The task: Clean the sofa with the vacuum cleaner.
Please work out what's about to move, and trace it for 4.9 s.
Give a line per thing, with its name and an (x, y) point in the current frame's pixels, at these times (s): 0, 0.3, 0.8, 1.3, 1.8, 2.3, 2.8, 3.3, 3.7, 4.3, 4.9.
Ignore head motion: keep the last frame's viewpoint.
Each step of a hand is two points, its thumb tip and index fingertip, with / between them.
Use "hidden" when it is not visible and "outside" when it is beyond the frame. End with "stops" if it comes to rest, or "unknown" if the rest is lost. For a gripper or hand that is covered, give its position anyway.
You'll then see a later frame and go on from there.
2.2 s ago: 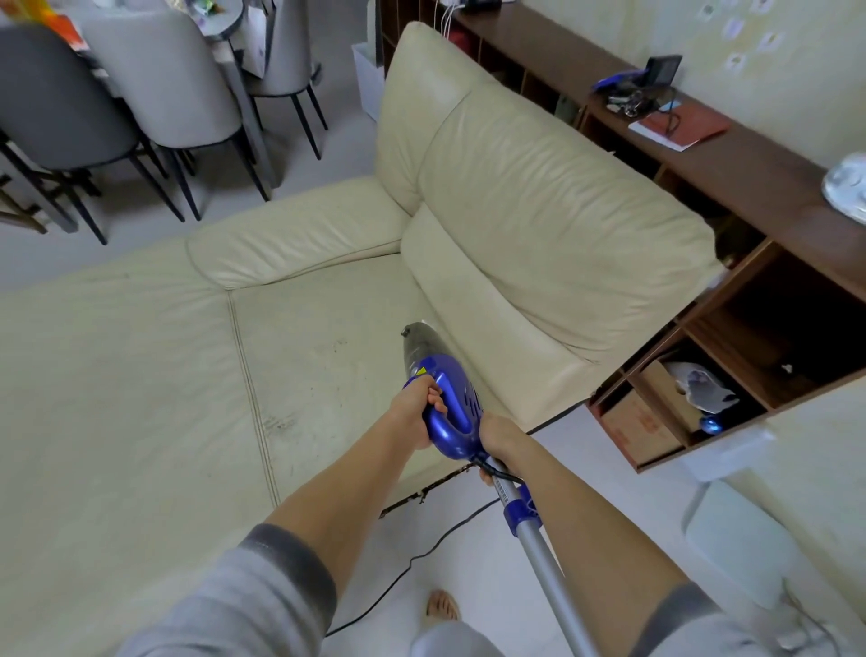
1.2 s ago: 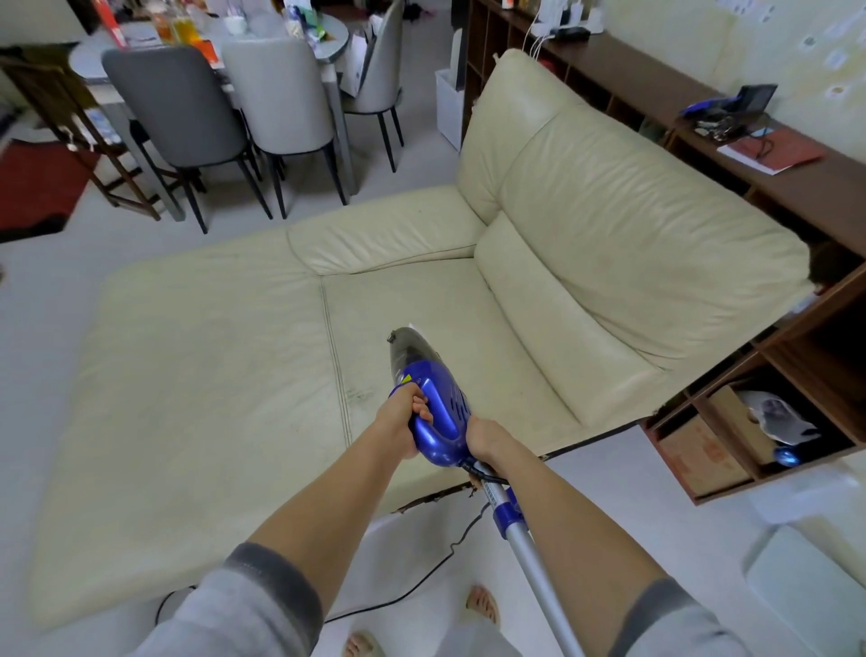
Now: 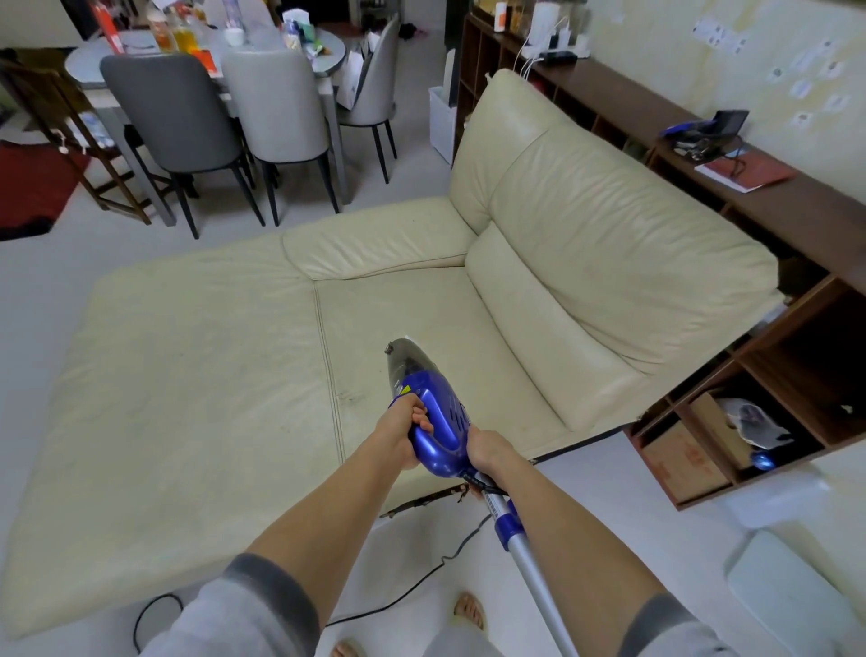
blue corded stick vacuum cleaner: (436, 406) (413, 408) (385, 409) (390, 398) (337, 419) (381, 406) (483, 375) (543, 351) (549, 346) (523, 364) (441, 402)
left hand: (428, 413)/(422, 410) (403, 413)/(397, 411) (375, 412)/(368, 409) (400, 384)/(396, 389) (328, 414)/(319, 417) (374, 403)/(367, 404) (482, 367)/(480, 364) (549, 330)/(550, 334) (553, 311)/(561, 328) (515, 334)/(520, 346) (434, 364)/(437, 382)
right hand: (467, 440)/(465, 452) (449, 436)/(445, 449) (417, 439)/(413, 458) (419, 452)/(416, 467) (374, 438)/(365, 474) (416, 431)/(404, 466) (504, 408)/(497, 428) (553, 377)/(556, 400) (556, 369)/(540, 411) (529, 378)/(528, 418) (449, 417)/(453, 460)

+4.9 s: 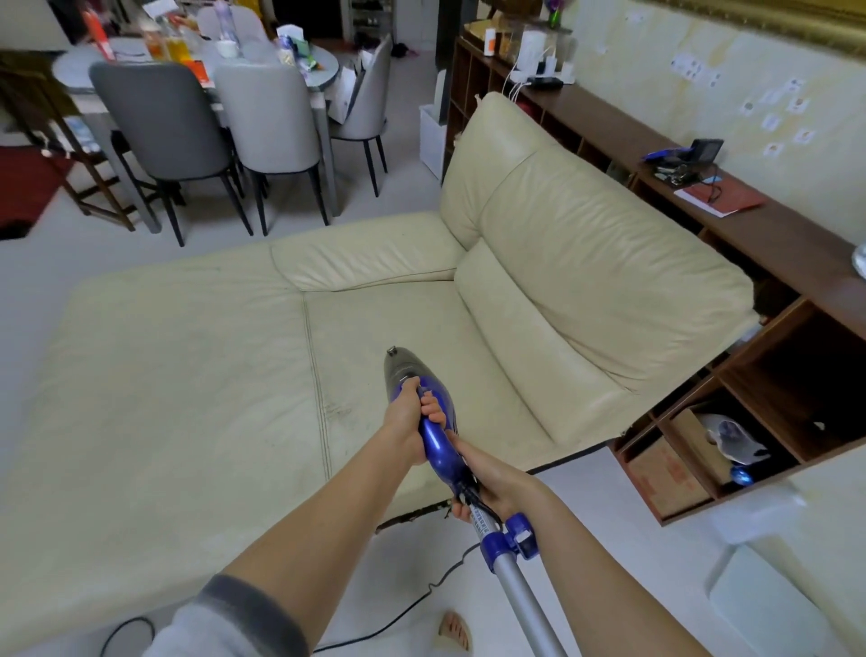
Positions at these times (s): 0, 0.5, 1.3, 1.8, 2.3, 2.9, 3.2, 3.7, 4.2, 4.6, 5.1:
blue corded stick vacuum cleaner: (432, 416) (350, 446) (296, 481) (415, 416) (502, 390) (500, 407) (468, 426) (375, 479) (358, 480) (444, 456) (515, 448)
left hand: (425, 378)/(428, 396) (335, 418)/(331, 438) (269, 473)/(250, 512) (399, 400)/(393, 424) (491, 374)/(491, 388) (488, 392)/(489, 409) (455, 411)/(457, 429) (361, 458)/(349, 490) (341, 460)/(332, 491) (422, 431)/(425, 462) (496, 424)/(506, 451)
right hand: (440, 432)/(443, 475) (357, 469)/(375, 505) (346, 489)/(323, 514) (454, 437)/(433, 451) (524, 416)/(509, 424) (520, 430)/(503, 450) (481, 440)/(470, 477) (369, 514)/(374, 533) (354, 530)/(374, 536) (440, 497)/(453, 507) (518, 479)/(522, 498)

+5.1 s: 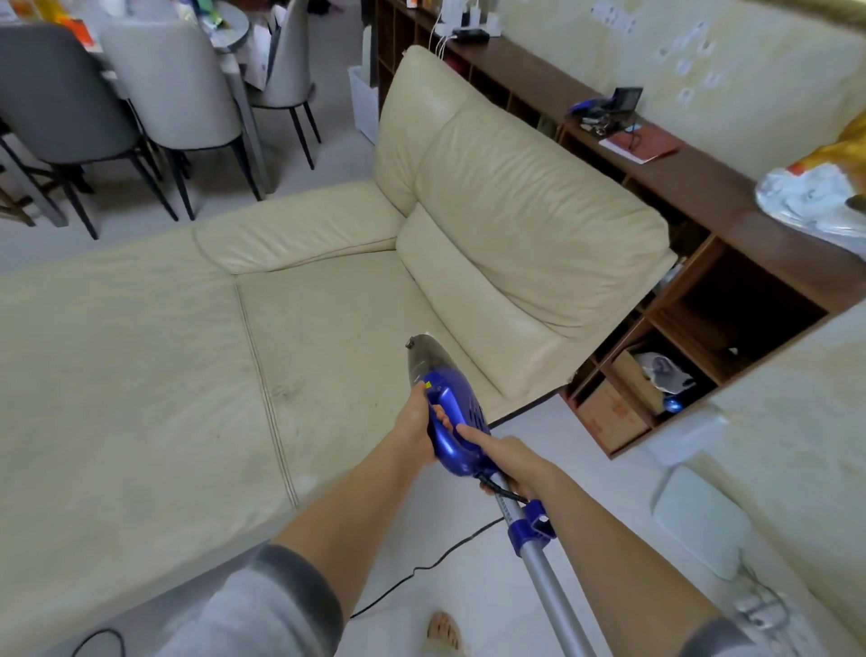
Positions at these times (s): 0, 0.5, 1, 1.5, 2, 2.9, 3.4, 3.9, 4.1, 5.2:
blue corded stick vacuum cleaner: (452, 402) (410, 412) (329, 445) (315, 455) (413, 415) (446, 415) (277, 506) (220, 566) (244, 564) (380, 512)
left hand: (432, 382)/(441, 406) (391, 394)/(401, 417) (310, 428)/(313, 453) (290, 433)/(296, 463) (392, 397)/(402, 424) (427, 395)/(436, 418) (255, 490)/(253, 522) (190, 549)/(176, 599) (212, 546)/(206, 590) (369, 498)/(366, 523)
right hand: (456, 431)/(464, 449) (416, 440)/(428, 463) (334, 476)/(355, 497) (322, 489)/(342, 506) (420, 445)/(432, 460) (447, 442)/(463, 452) (281, 546)/(312, 555) (209, 617)/(272, 592) (232, 617)/(290, 590) (385, 547)/(411, 550)

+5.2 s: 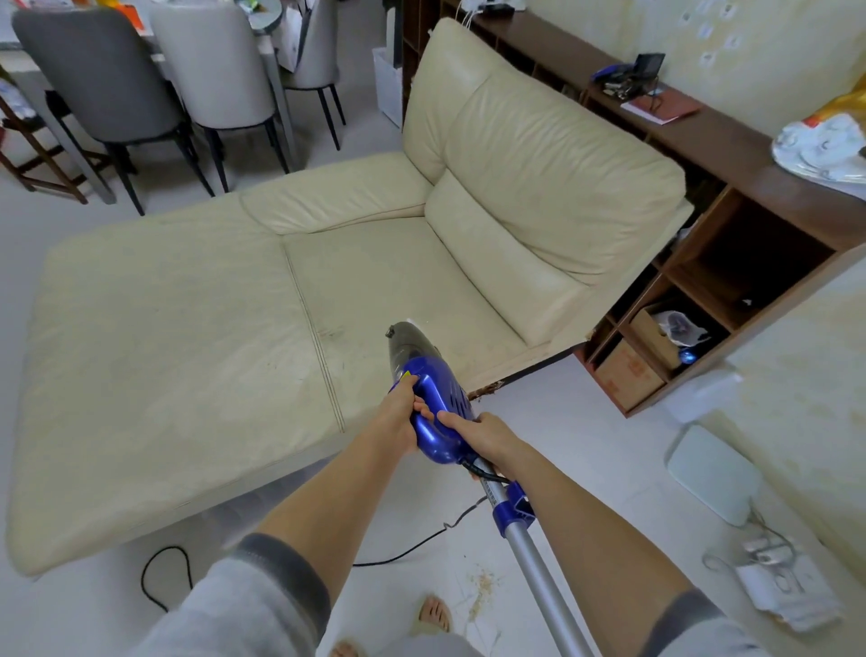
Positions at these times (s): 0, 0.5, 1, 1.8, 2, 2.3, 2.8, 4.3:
blue corded stick vacuum cleaner: (434, 390) (430, 392) (333, 431) (388, 447) (419, 440) (455, 425) (474, 369) (449, 396)
left hand: (424, 381)/(424, 395) (416, 383)/(411, 398) (318, 423)/(307, 445) (376, 438)/(371, 457) (406, 429)/(400, 449) (442, 415)/(436, 433) (461, 361)/(462, 375) (436, 385)/(434, 402)
right hand: (440, 414)/(459, 424) (431, 420)/(455, 425) (332, 466)/(363, 460) (386, 482)/(418, 480) (416, 474)/(449, 475) (452, 456)/(482, 460) (475, 391)/(494, 398) (447, 419)/(467, 435)

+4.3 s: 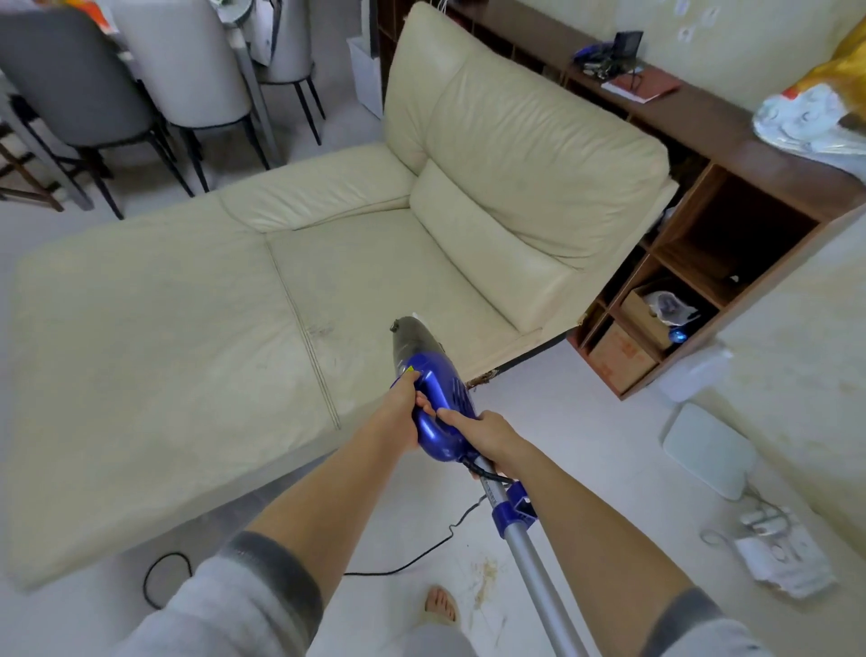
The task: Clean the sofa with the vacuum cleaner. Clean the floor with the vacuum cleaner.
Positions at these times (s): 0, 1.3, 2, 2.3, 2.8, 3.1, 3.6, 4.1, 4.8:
blue corded stick vacuum cleaner: (438, 387) (343, 481) (490, 400) (497, 399) (446, 478) (363, 553) outside (316, 600) outside
left hand: (425, 377)/(423, 394) (328, 474)/(318, 502) (479, 390)/(478, 410) (489, 388)/(484, 406) (443, 471)/(434, 470) (366, 542)/(354, 542) (297, 652)/(289, 652) (309, 609)/(301, 606) outside
right hand: (437, 410)/(459, 425) (344, 515)/(379, 516) (491, 424)/(507, 445) (495, 422)/(506, 450) (426, 503)/(425, 542) (341, 604)/(334, 630) outside outside outside

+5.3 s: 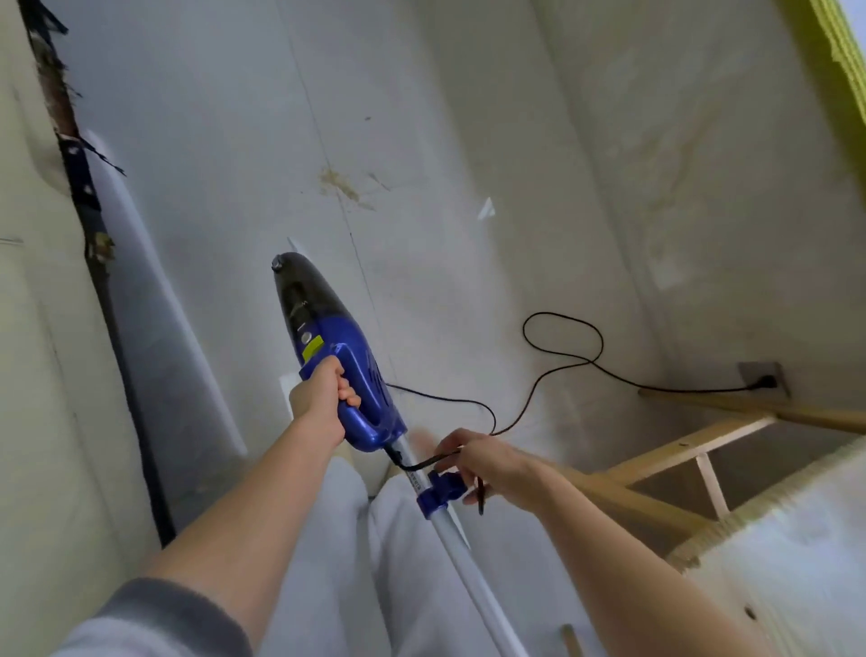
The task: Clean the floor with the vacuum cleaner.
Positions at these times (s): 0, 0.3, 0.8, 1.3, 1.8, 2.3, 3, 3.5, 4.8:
blue corded stick vacuum cleaner: (346, 359) (315, 395) (227, 482) (257, 520) (337, 512) (345, 568) (366, 617) (422, 619) (350, 591)
left hand: (351, 372)/(346, 373) (319, 404)/(311, 405) (233, 482)/(217, 488) (260, 512)/(248, 522) (342, 508)/(337, 512) (344, 577)/(330, 586) (361, 613)/(351, 621) (415, 600)/(410, 612) (345, 587)/(336, 594)
right hand: (471, 473)/(438, 456) (396, 484)/(401, 487) (296, 566)/(304, 558) (309, 603)/(317, 603) (379, 605)/(385, 615) outside outside outside outside

